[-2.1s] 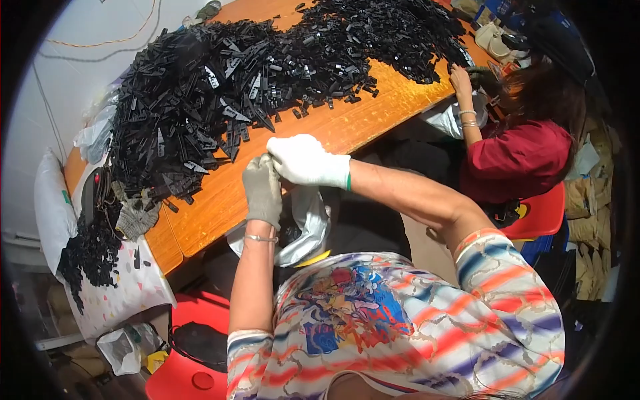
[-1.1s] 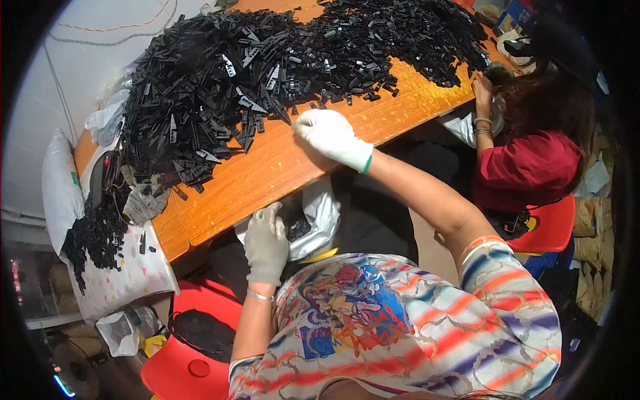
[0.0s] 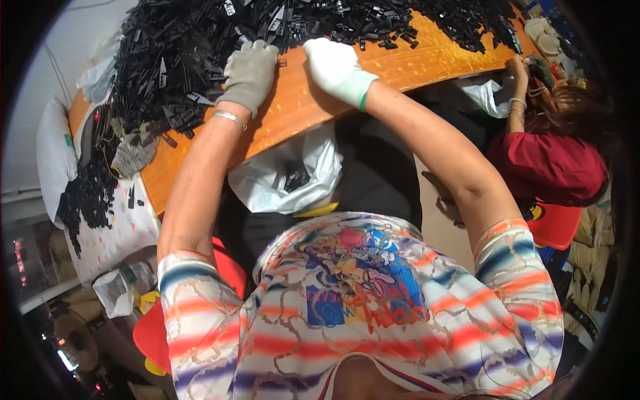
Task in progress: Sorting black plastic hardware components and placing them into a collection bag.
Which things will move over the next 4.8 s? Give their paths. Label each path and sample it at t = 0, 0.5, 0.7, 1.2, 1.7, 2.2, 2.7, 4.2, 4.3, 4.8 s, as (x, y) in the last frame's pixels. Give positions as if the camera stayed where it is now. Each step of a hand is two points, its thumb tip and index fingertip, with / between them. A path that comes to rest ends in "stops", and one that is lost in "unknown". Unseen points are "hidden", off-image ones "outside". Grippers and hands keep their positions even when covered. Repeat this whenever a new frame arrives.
black tapered plastic piece: hidden (271, 82) (278, 90) (276, 95) (275, 98) (281, 110) (279, 95) hidden hidden hidden
black tapered plastic piece: hidden hidden hidden hidden hidden hidden hidden hidden (230, 107) (260, 107)
left hand: (269, 57)/(268, 56) (281, 86)/(271, 74) (288, 93)/(283, 83) (271, 102)/(277, 93) (272, 105)/(276, 99) (276, 111)/(284, 112) (271, 108)/(281, 109) (231, 97)/(217, 93) (235, 103)/(221, 102) (265, 119)/(268, 104)
right hand: (309, 57)/(312, 56) (293, 75)/(292, 74) (289, 82)/(287, 78) (287, 84)/(286, 75) (283, 93)/(284, 83) (286, 114)/(289, 107) (283, 92)/(287, 88) (265, 83)/(268, 80) (266, 88)/(270, 88) (263, 97)/(265, 91)

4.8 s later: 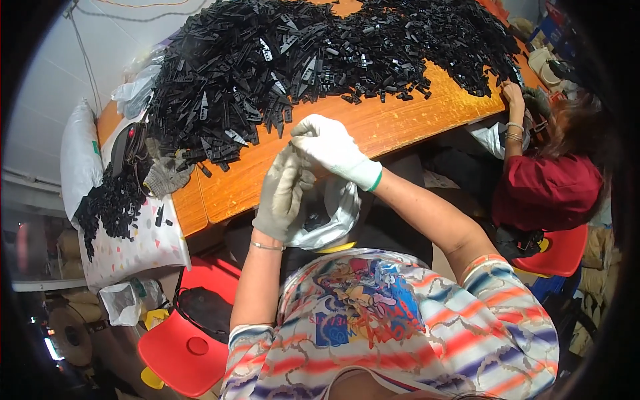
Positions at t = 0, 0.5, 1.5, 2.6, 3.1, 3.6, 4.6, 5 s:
left hand: (298, 160)/(300, 146) (286, 155)/(293, 145) (285, 155)/(292, 158) (298, 207)/(294, 194) (275, 152)/(279, 137) (287, 133)/(288, 127) (294, 140)/(304, 139) (298, 145)/(302, 141)
right hand: (297, 140)/(298, 134) (299, 134)/(299, 127) (296, 161)/(300, 154) (324, 140)/(329, 143) (341, 107)/(346, 106) (344, 128)/(345, 129) (308, 127)/(303, 118) (306, 140)/(304, 127)

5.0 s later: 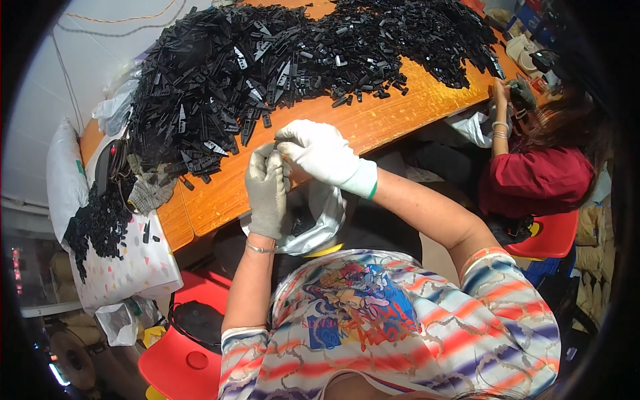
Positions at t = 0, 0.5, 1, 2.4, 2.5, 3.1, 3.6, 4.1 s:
black tapered plastic piece: (277, 148) (281, 154) (292, 150) hidden hidden hidden hidden hidden
black tapered plastic piece: hidden hidden hidden hidden hidden (264, 123) (276, 155) (271, 145)
left hand: (276, 152)/(280, 148) (278, 157)/(285, 156) (284, 147)/(293, 160) (241, 143)/(243, 131) (238, 136)/(242, 125) (258, 123)/(259, 112) (271, 148)/(276, 143) (270, 152)/(277, 149)
right hand: (284, 146)/(281, 134) (286, 156)/(288, 148) (294, 151)/(299, 147) (319, 108)/(322, 105) (315, 109)/(318, 106) (297, 117)/(294, 114) (282, 132)/(277, 126) (281, 139)/(277, 131)

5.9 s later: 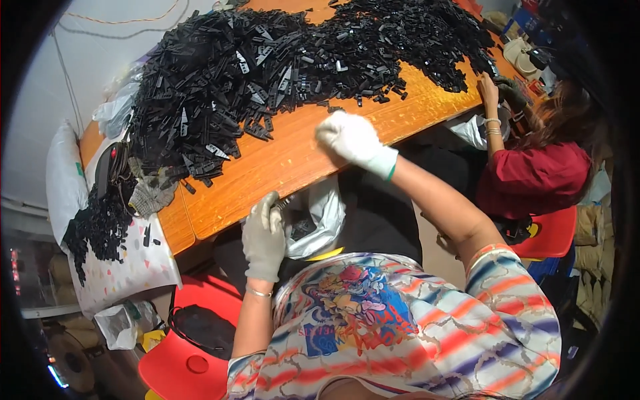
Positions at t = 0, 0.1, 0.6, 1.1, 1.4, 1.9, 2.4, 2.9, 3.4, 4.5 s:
black tapered plastic piece: hidden hidden hidden (266, 143) (271, 145) (267, 161) (261, 155) (267, 156) (271, 162) (286, 172)
small black plastic clip: (336, 109) (335, 110) hidden hidden hidden hidden (268, 150) hidden hidden hidden
left hand: (275, 209)/(274, 195) (268, 207)/(267, 192) (250, 140)/(257, 129) (260, 147)/(257, 139) (259, 158)/(259, 147) (261, 163)/(257, 156) (262, 162)/(268, 162) (268, 163)/(273, 155) (274, 168)/(275, 161) (282, 174)/(288, 175)
right hand: (317, 141)/(317, 137) (333, 113)/(332, 109) (318, 112)/(317, 107) (307, 126)/(307, 121) (300, 147)/(296, 147) (295, 158)/(296, 156) (279, 150)/(274, 142) (276, 154)/(274, 144) (280, 160)/(279, 152) (291, 160)/(286, 165)

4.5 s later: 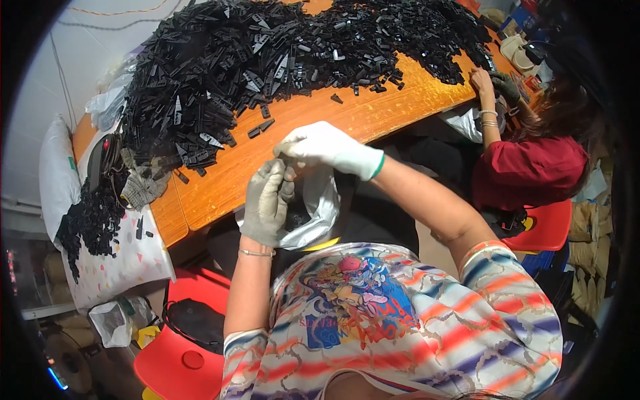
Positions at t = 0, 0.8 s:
left hand: (277, 162)/(283, 164) (264, 195)/(265, 183)
right hand: (287, 147)/(282, 153) (343, 97)/(338, 93)

